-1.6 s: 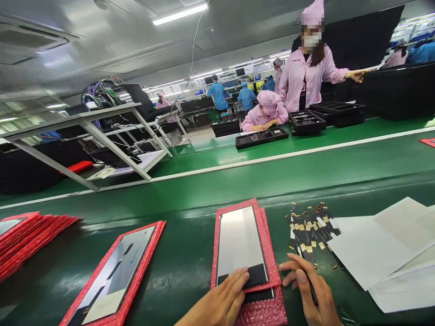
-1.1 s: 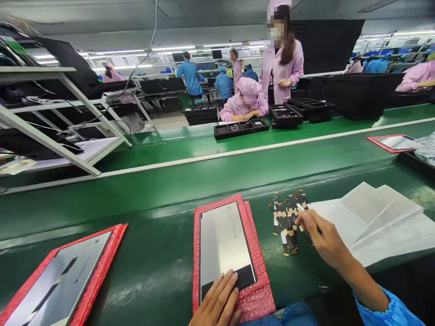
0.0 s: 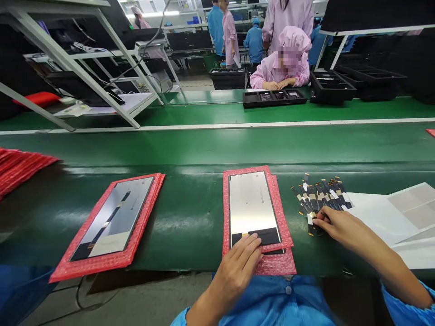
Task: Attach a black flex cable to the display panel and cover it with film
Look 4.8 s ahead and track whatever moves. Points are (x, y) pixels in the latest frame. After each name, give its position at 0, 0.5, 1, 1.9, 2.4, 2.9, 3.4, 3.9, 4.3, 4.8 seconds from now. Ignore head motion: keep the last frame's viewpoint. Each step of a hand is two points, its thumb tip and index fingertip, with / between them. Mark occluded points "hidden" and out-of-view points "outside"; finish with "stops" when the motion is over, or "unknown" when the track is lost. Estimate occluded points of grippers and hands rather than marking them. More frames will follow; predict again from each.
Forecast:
black flex cable: hidden hidden (315, 208) (250, 206) (244, 210) stops
black tweezers: (326, 218) (326, 218) (340, 207) (264, 217) (260, 221) (258, 221) stops
left hand: (256, 261)/(262, 253) (256, 267)/(262, 259) (232, 254)/(234, 240) (244, 254)/(246, 247) (241, 256)/(242, 251) (241, 256)/(242, 251) unknown
right hand: (314, 222)/(324, 224) (315, 221)/(325, 224) (321, 211)/(324, 217) (249, 229)/(255, 231) (245, 234)/(251, 236) (243, 236)/(249, 236) stops

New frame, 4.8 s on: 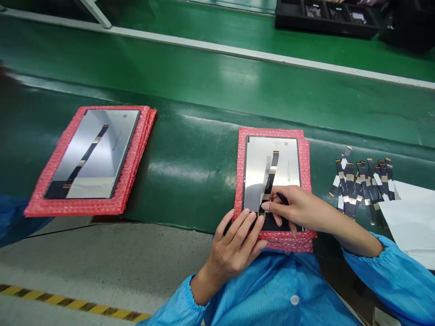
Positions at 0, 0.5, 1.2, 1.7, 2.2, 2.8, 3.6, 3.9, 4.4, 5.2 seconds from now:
display panel on red bubble wrap: (271, 180) (270, 181) (256, 180) (263, 180) (272, 181) stops
black tweezers: (283, 199) (323, 207) (413, 258) outside outside outside outside outside outside outside
gray film strip: hidden hidden hidden hidden hidden outside outside outside outside (343, 227)
white film backing sheet: (411, 225) (411, 225) (411, 225) (411, 225) (423, 209) (381, 215) (383, 216) (385, 215) (398, 226) (401, 220)
left hand: (261, 244)/(267, 225) (258, 240)/(260, 222) (251, 235)/(267, 225) unknown
right hand: (263, 207)/(266, 211) (301, 212)/(299, 216) (395, 245)/(369, 243) outside outside outside outside outside outside (408, 257)/(413, 252)

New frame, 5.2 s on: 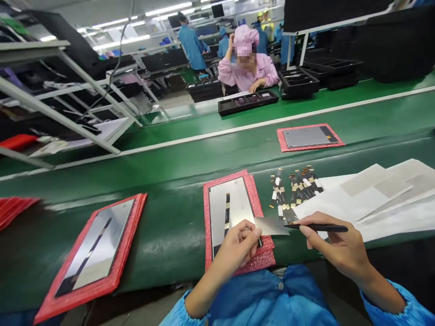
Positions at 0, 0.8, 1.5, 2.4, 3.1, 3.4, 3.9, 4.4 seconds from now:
black tweezers: (317, 227) (279, 230) stops
gray film strip: (271, 226) (243, 242) stops
left hand: (262, 231)/(256, 237) (234, 251)/(232, 261) stops
right hand: (303, 229)/(300, 224) (271, 234)/(267, 229) stops

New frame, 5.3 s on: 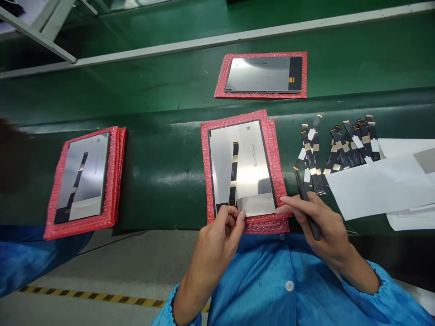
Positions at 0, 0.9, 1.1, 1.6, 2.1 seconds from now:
black tweezers: (307, 205) (297, 203) (295, 203) (295, 204) (288, 215)
left hand: (245, 218)/(241, 220) (245, 215)/(236, 218) (242, 215)/(237, 212) (251, 231)/(252, 208) (244, 232)/(245, 209)
right hand: (295, 213)/(286, 196) (279, 214)/(273, 201) (279, 215)/(272, 203) (280, 216)/(272, 203) (281, 226)/(265, 218)

